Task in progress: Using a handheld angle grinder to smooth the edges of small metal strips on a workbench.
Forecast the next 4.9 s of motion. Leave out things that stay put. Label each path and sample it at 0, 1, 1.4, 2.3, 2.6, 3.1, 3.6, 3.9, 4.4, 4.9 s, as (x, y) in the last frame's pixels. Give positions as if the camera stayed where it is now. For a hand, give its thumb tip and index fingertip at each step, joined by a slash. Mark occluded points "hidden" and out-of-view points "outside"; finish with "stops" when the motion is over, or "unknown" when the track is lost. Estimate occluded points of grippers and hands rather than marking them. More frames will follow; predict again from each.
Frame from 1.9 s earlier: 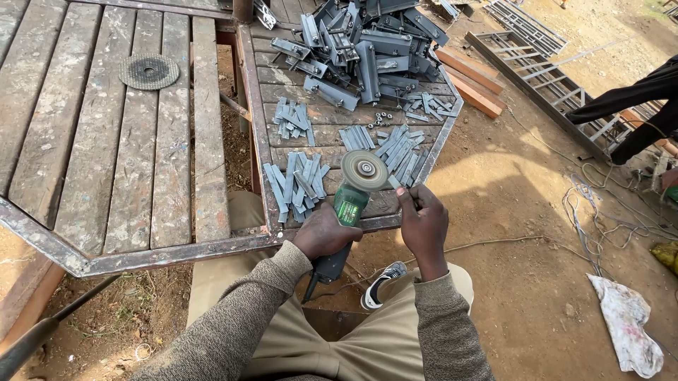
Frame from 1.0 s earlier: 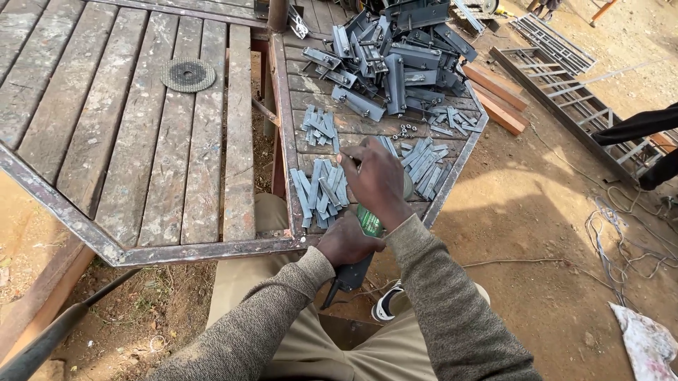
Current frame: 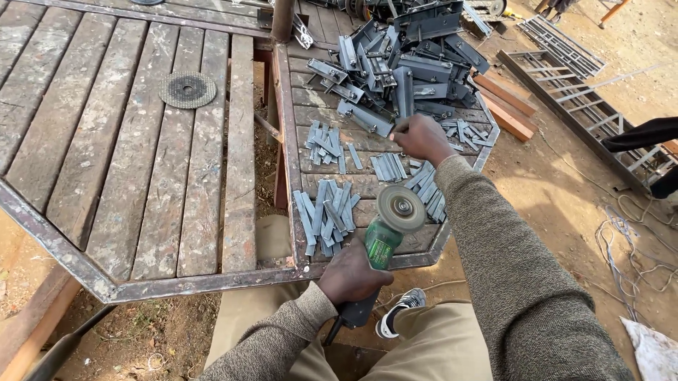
small gray metal strip: hidden hidden hidden hidden (404, 160) (431, 200) (423, 222) (409, 233) (427, 220) (415, 233)
left hand: (402, 280)/(367, 257) (389, 277)/(372, 251) (389, 278)/(371, 255) (388, 276)/(366, 258) (387, 277)/(368, 259) (398, 277)/(360, 256) stops
right hand: (391, 137)/(390, 138) (395, 171)/(402, 173) (394, 162)/(408, 162) (385, 169)/(392, 169) (405, 161)/(404, 163) (437, 195)/(438, 196) (420, 228)/(422, 227) (408, 243)/(409, 239) (433, 219)/(434, 225) (417, 233)/(419, 238)

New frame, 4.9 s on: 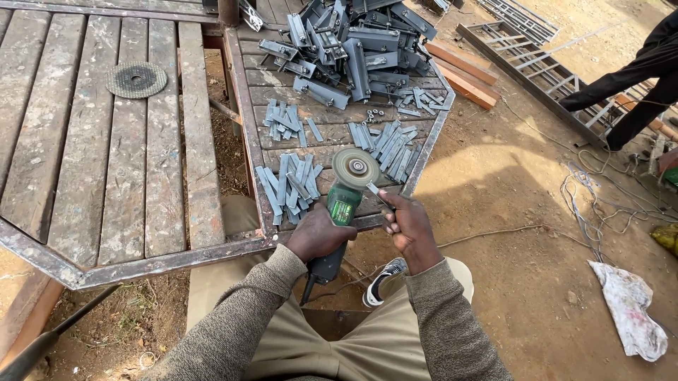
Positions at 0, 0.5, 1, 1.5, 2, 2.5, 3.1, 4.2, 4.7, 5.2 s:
small gray metal strip: (379, 195) (395, 177) (385, 177) (386, 178) (380, 180) (382, 202) (386, 188) (382, 187) (400, 191) (394, 183)
right hand: (381, 194)/(384, 199) (389, 174)/(391, 178) (392, 175)/(389, 182) (392, 180)/(385, 172) (386, 183)/(381, 176) (385, 200)/(384, 193) (393, 190)/(393, 191) (386, 187)/(384, 179) (399, 190)/(401, 188) (392, 177)/(392, 179)

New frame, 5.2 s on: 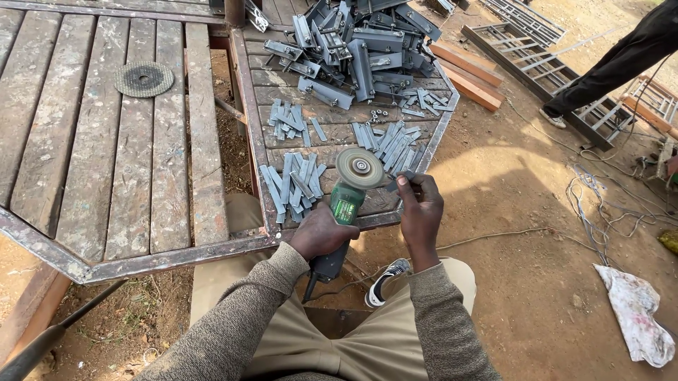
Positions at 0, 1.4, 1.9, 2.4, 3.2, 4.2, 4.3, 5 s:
small gray metal strip: (398, 183) (394, 181) (389, 189) (384, 189) (382, 184) (384, 181) (382, 181) (392, 187)
right hand: (397, 176)/(397, 179) (399, 181)/(399, 185) (396, 191)/(391, 199) (392, 188)/(387, 199) (383, 181)/(386, 196) (389, 188)/(388, 176) (388, 191)/(385, 180) (403, 191)/(397, 183)

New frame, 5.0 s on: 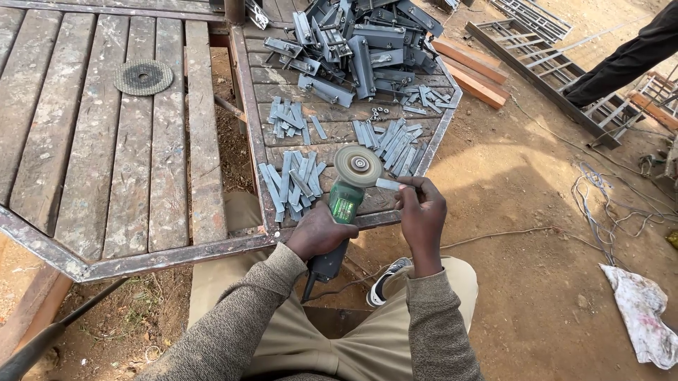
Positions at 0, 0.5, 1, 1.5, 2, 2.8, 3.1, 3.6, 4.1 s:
small gray metal strip: (393, 185) (398, 192) (400, 189) (384, 182) (389, 188) (381, 189) (381, 190) (358, 182) (349, 112)
right hand: (404, 189)/(398, 181) (399, 199)/(398, 191) (400, 185)/(405, 189) (384, 178)/(389, 180) (388, 188)/(393, 191) (385, 193)/(386, 199) (386, 192)/(385, 197) (368, 194)/(366, 177) (351, 111)/(349, 106)

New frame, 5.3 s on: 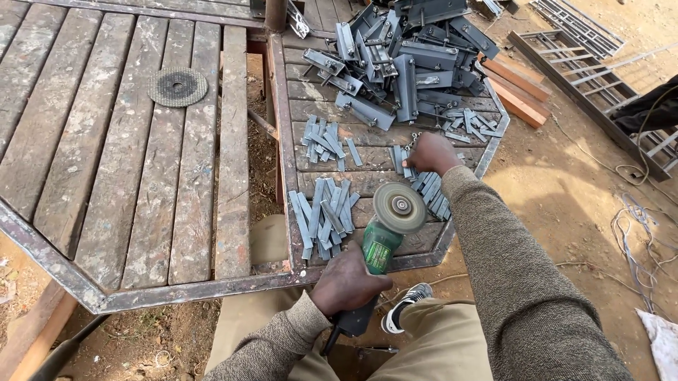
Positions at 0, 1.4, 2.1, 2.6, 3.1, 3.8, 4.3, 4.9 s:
small gray metal strip: (407, 163) (438, 222) (432, 251) (427, 223) (424, 222) (438, 234) (428, 228) (430, 229)
left hand: (391, 282)/(368, 256) (408, 287)/(366, 261) (411, 286)/(368, 260) (413, 286)/(368, 261) (410, 286)/(367, 260) stops
right hand: (410, 164)/(420, 163) (429, 216)/(432, 220) (425, 246)/(432, 251) (438, 227)/(439, 226) (430, 227)/(434, 228) (444, 236)/(447, 236) (435, 231)/(434, 230) (438, 231)/(436, 224)

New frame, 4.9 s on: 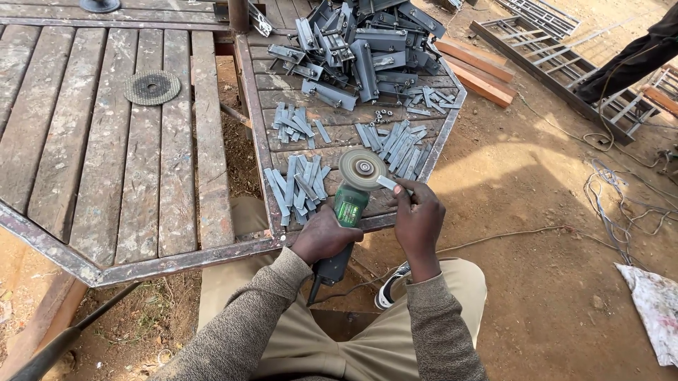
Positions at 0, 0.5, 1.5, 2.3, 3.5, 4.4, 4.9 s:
small gray metal strip: (392, 186) (390, 184) (394, 198) (398, 189) (386, 191) (415, 203) (401, 187)
right hand: (399, 187)/(397, 182) (397, 186)/(390, 182) (396, 195)/(398, 197) (399, 190)/(398, 189) (385, 195)/(380, 189) (415, 203)/(413, 200) (397, 183)/(398, 188)

